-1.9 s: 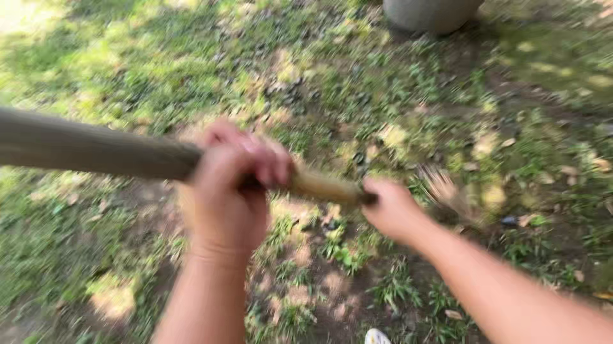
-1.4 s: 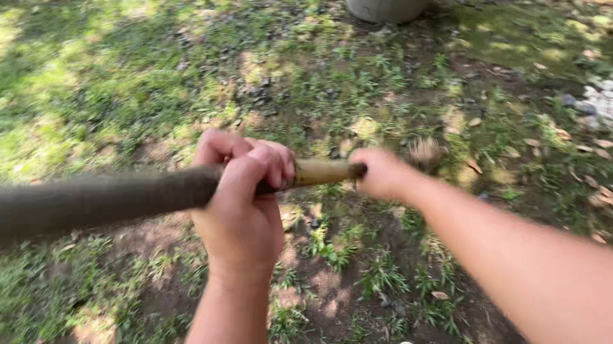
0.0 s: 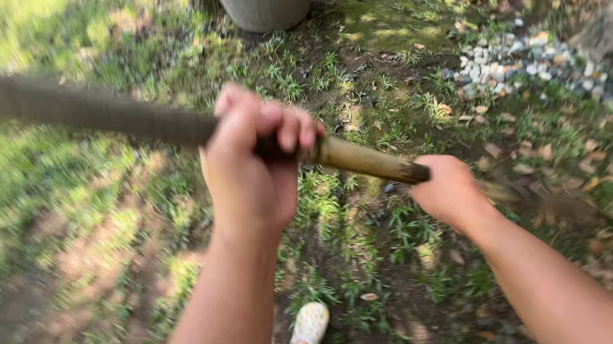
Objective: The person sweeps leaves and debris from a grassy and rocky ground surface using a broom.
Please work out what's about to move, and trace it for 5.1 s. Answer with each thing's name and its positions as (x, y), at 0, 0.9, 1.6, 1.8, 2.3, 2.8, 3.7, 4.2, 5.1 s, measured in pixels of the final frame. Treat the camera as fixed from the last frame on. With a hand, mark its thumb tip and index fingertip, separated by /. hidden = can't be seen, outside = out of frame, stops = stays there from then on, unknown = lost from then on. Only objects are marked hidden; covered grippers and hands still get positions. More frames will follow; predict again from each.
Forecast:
bamboo-handled broom: (369, 161) (289, 84) (363, 77) (394, 67) (428, 44) (493, 60) (392, 83) (395, 196) outside
left hand: (259, 108)/(247, 116) (149, 37)/(153, 56) (324, 12)/(312, 20) outside outside outside outside/(308, 26) (215, 205)/(232, 247) outside
right hand: (413, 188)/(413, 186) (330, 112)/(328, 100) (385, 105)/(383, 99) (442, 123)/(440, 120) (444, 91)/(444, 88) (501, 122)/(496, 115) (412, 122)/(406, 112) (443, 209)/(441, 190) outside

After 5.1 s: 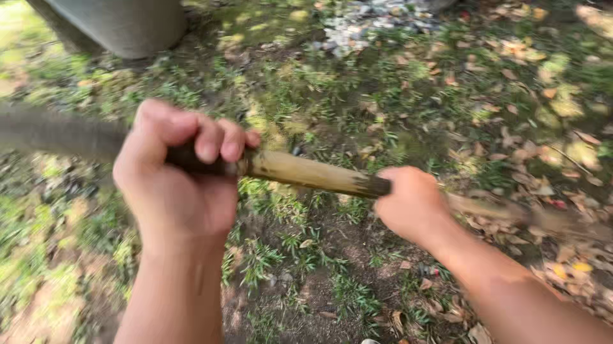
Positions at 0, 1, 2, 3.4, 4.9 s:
bamboo-handled broom: (321, 175) (232, 303) (320, 314) (466, 225) (381, 19)
left hand: (179, 116)/(174, 139) outside unknown
right hand: (382, 200)/(371, 192) (298, 272)/(286, 254) (363, 245)/(355, 244) (486, 228)/(472, 211) (431, 68)/(425, 64)

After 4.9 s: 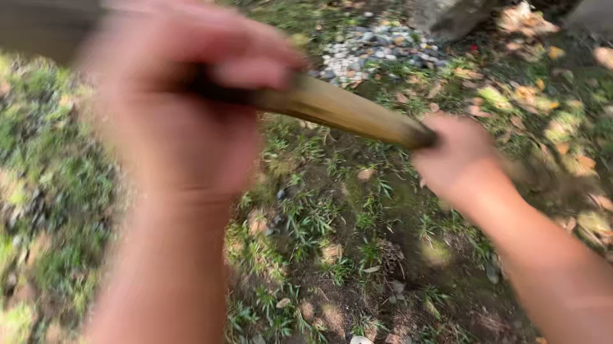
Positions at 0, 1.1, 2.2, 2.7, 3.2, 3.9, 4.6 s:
bamboo-handled broom: (364, 118) (331, 74) (358, 28) (394, 21) outside (367, 24) (311, 66)
left hand: (225, 32)/(228, 52) outside/(239, 10) outside outside outside outside outside
right hand: (423, 155)/(417, 146) (377, 118)/(373, 110) (380, 72)/(378, 65) (414, 67)/(413, 61) (399, 26)/(393, 11) (384, 59)/(382, 56) (348, 109)/(349, 100)

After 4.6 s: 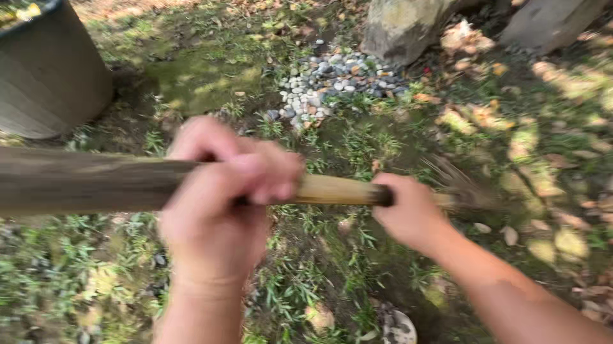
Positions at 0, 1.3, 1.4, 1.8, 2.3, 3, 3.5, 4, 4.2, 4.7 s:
bamboo-handled broom: (337, 191) outside outside (384, 111) (367, 51) (331, 16) (327, 3) outside (385, 33) (434, 47)
left hand: (240, 158)/(232, 171) outside outside (349, 127)/(342, 155) outside/(279, 8) outside outside outside outside outside
right hand: (375, 207)/(373, 195) outside outside/(566, 336) (401, 132)/(391, 119) (403, 90)/(403, 80) (338, 58)/(334, 56) (338, 46)/(334, 40) (382, 39)/(379, 33) (392, 76)/(386, 67) (439, 90)/(432, 81)

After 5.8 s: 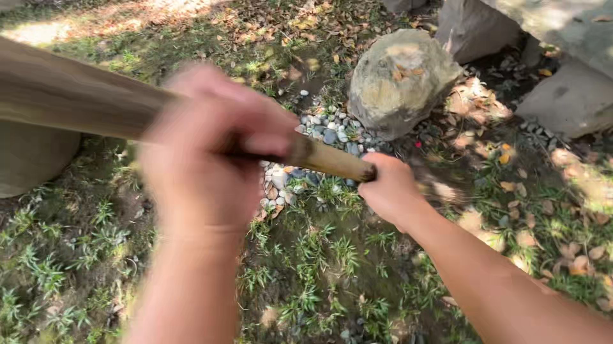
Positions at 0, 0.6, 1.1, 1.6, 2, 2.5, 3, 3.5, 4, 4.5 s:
bamboo-handled broom: (337, 162) (333, 186) (276, 188) (311, 187) (285, 146) (297, 153) (413, 197) (483, 306) outside outside
left hand: (232, 107)/(232, 135) (183, 96)/(185, 121) (83, 102)/(88, 137) (201, 135)/(186, 145) (134, 110)/(149, 141) (159, 136)/(161, 172) (314, 115)/(297, 171) (349, 189)/(350, 232) (460, 337)/outside unknown
right hand: (365, 187)/(358, 170) (395, 228)/(385, 211) (337, 219)/(331, 204) (347, 217)/(351, 203) (334, 159)/(325, 140) (344, 172)/(337, 160) (447, 229)/(439, 212) (490, 332)/(481, 298) outside outside

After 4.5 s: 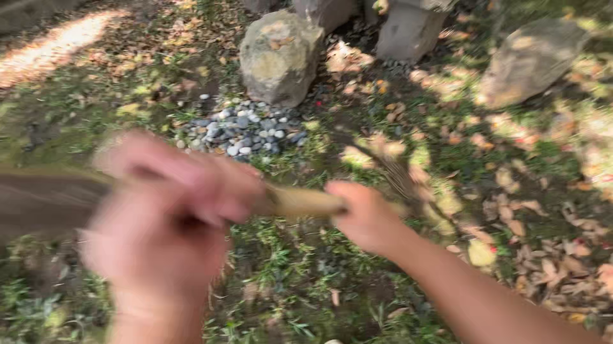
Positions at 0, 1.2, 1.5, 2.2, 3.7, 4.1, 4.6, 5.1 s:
bamboo-handled broom: (305, 203) outside outside outside (385, 149) (344, 116) (344, 85) (243, 48)
right hand: (338, 213)/(329, 201) (462, 343)/(440, 324) (461, 319)/(443, 299) (395, 289)/(382, 276) (422, 175)/(414, 167) (360, 137)/(352, 131) (354, 106)/(345, 99) (280, 66)/(271, 53)

